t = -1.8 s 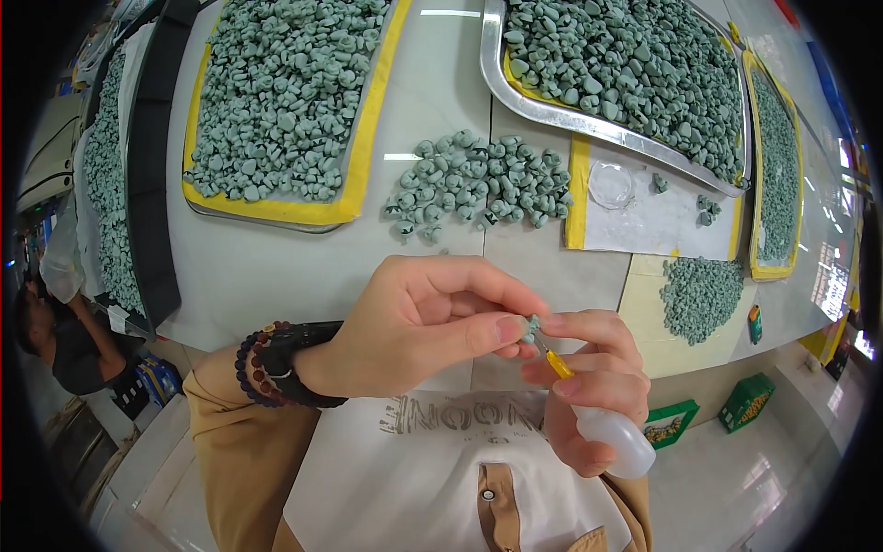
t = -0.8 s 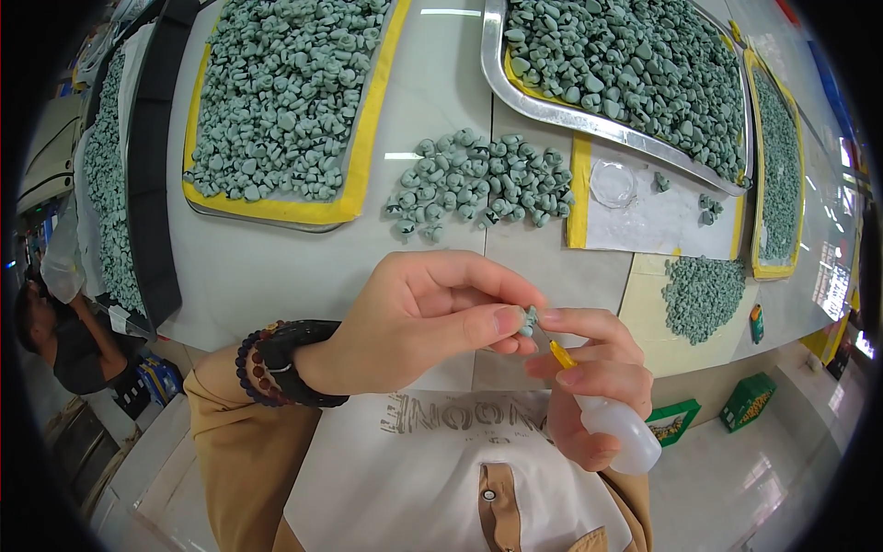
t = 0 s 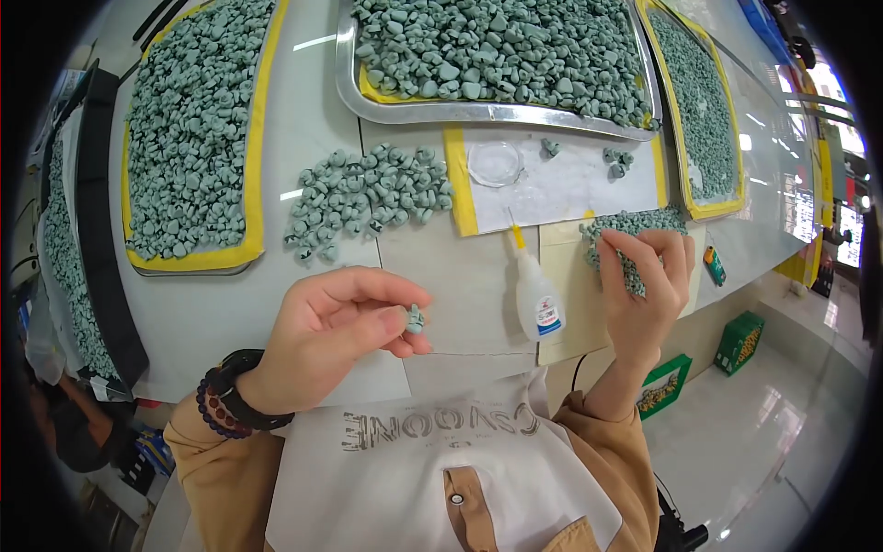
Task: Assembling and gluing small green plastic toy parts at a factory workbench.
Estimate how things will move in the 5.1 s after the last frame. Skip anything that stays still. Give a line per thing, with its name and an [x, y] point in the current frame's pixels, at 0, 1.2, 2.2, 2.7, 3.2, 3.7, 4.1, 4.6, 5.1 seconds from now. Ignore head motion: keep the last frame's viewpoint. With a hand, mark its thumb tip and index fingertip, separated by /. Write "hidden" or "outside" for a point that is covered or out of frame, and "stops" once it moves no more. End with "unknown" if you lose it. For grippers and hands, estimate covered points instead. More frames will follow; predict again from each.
small green plastic toy part: [414, 319] [439, 338] [426, 351] [428, 345] [429, 339] [431, 333] [423, 323] [413, 309] [417, 314]
left hand: [395, 316]/[420, 300] [411, 344]/[436, 321] [400, 368]/[421, 337] [386, 357]/[409, 345] [377, 354]/[397, 352] [381, 357]/[397, 357] [379, 349]/[394, 351] [372, 337]/[384, 333] [371, 344]/[388, 349]
right hand: [613, 251]/[617, 241] [480, 345]/[457, 340] [457, 361]/[449, 342] [436, 358]/[437, 343] [420, 362]/[429, 345] [426, 361]/[431, 344] [415, 349]/[424, 334] [409, 338]/[415, 318] [406, 336]/[418, 323]

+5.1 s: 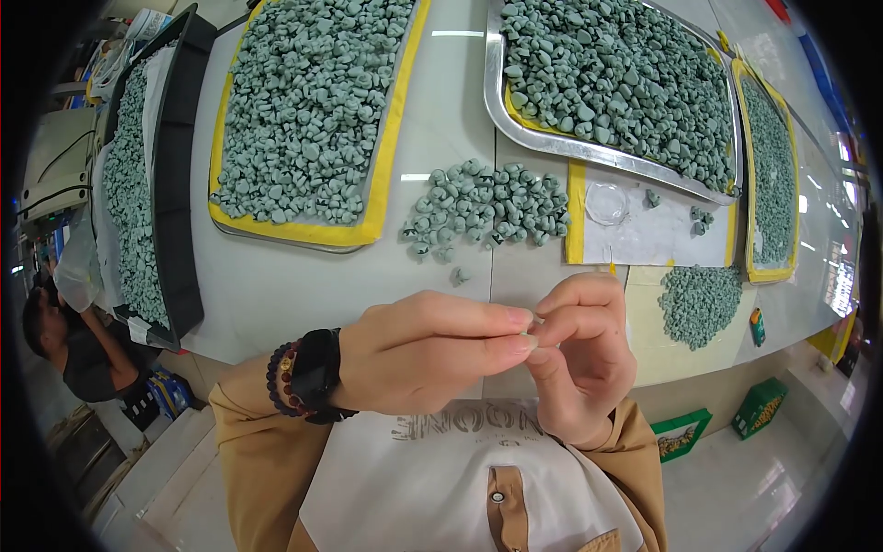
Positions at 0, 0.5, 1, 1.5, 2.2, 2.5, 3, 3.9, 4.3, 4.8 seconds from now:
left hand: [483, 346]/[510, 353] [488, 340]/[510, 339] [488, 336]/[512, 333] [485, 330]/[510, 323] [487, 328]/[514, 317] [489, 327]/[518, 313] [491, 336]/[516, 338] [481, 335]/[511, 333] [478, 338]/[510, 335] [477, 343]/[512, 337]
right hand: [513, 343]/[536, 334] [513, 340]/[534, 338] [511, 336]/[533, 326] [513, 335]/[531, 322] [516, 324]/[532, 319] [519, 321]/[534, 318] [509, 336]/[532, 323] [512, 335]/[534, 328] [509, 338]/[529, 330] [521, 344]/[538, 332]

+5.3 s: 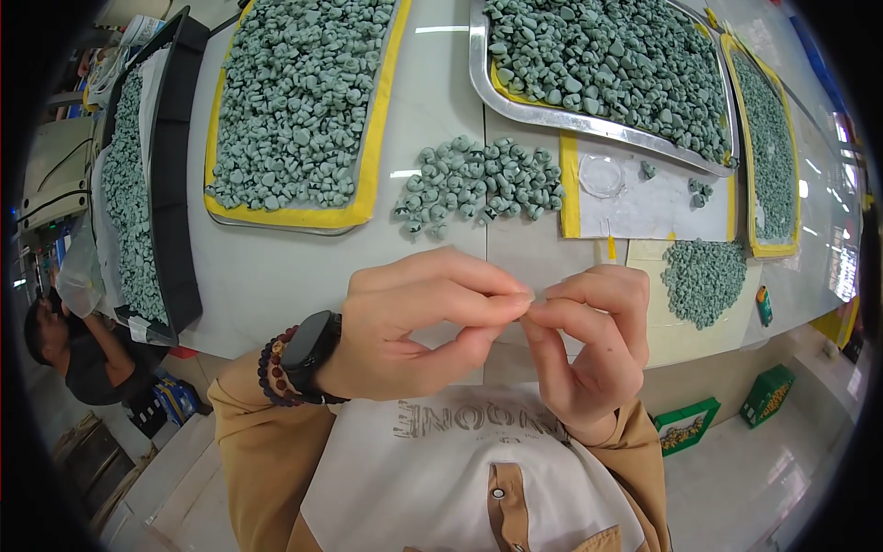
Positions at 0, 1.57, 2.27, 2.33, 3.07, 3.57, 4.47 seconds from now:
small green plastic toy part: hidden [503, 299] [508, 305] [509, 306] [514, 311] [533, 331] hidden
left hand: [478, 316]/[512, 309] [479, 300]/[504, 286] [485, 304]/[512, 295] [486, 303]/[513, 294] [491, 310]/[516, 299] [501, 332]/[531, 323] [507, 322]/[526, 312]

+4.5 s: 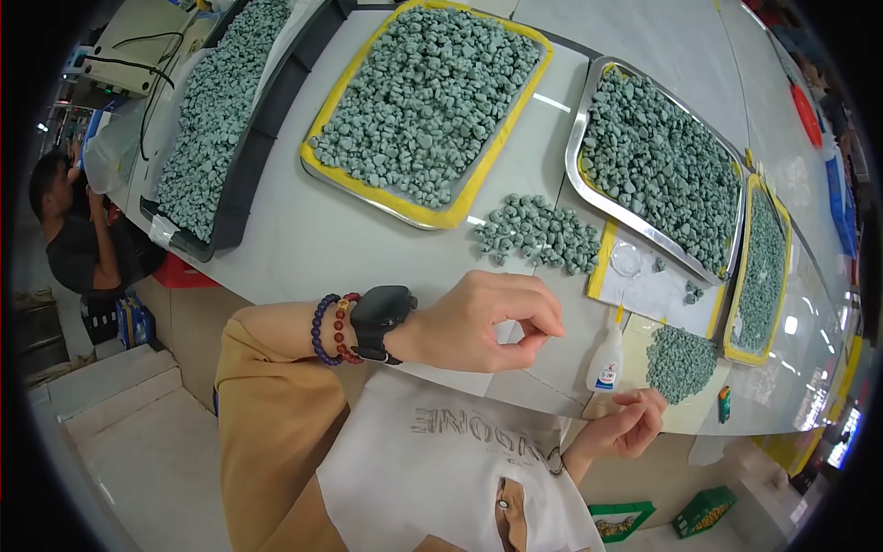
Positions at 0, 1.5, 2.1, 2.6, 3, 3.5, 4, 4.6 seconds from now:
white glue bottle with yellow nozzle: [607, 359] [615, 376] [633, 389] [584, 409] [572, 401] [570, 402] [611, 391] [605, 394]
small green plastic toy part: hidden hidden hidden [544, 357] [536, 354] [542, 363] [542, 329] [547, 340]
left hand: [533, 342]/[553, 335] [445, 244]/[478, 227] [448, 242]/[470, 231] [531, 377]/[552, 351] [532, 372]/[553, 351] [532, 369]/[556, 349] [525, 343]/[550, 318] [522, 346]/[554, 327]
right hand: [641, 403]/[635, 400] [574, 404]/[606, 360] [596, 373]/[638, 373] [533, 383]/[583, 409] [527, 375]/[567, 400] [537, 366]/[575, 398] [580, 449]/[615, 390] [596, 459]/[563, 375]

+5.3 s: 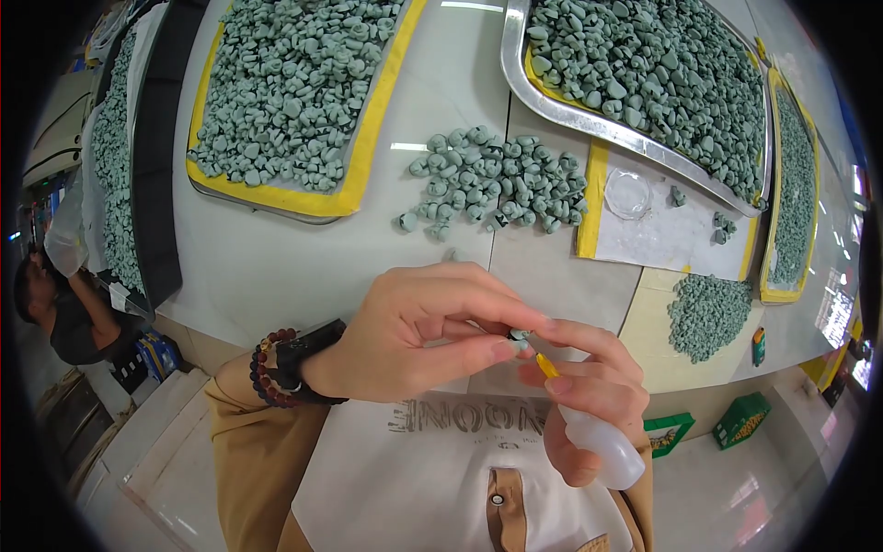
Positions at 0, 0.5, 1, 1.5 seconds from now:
right hand: [588, 479]/[553, 380] [598, 470]/[561, 383] [582, 470]/[553, 379] [597, 462]/[563, 382]

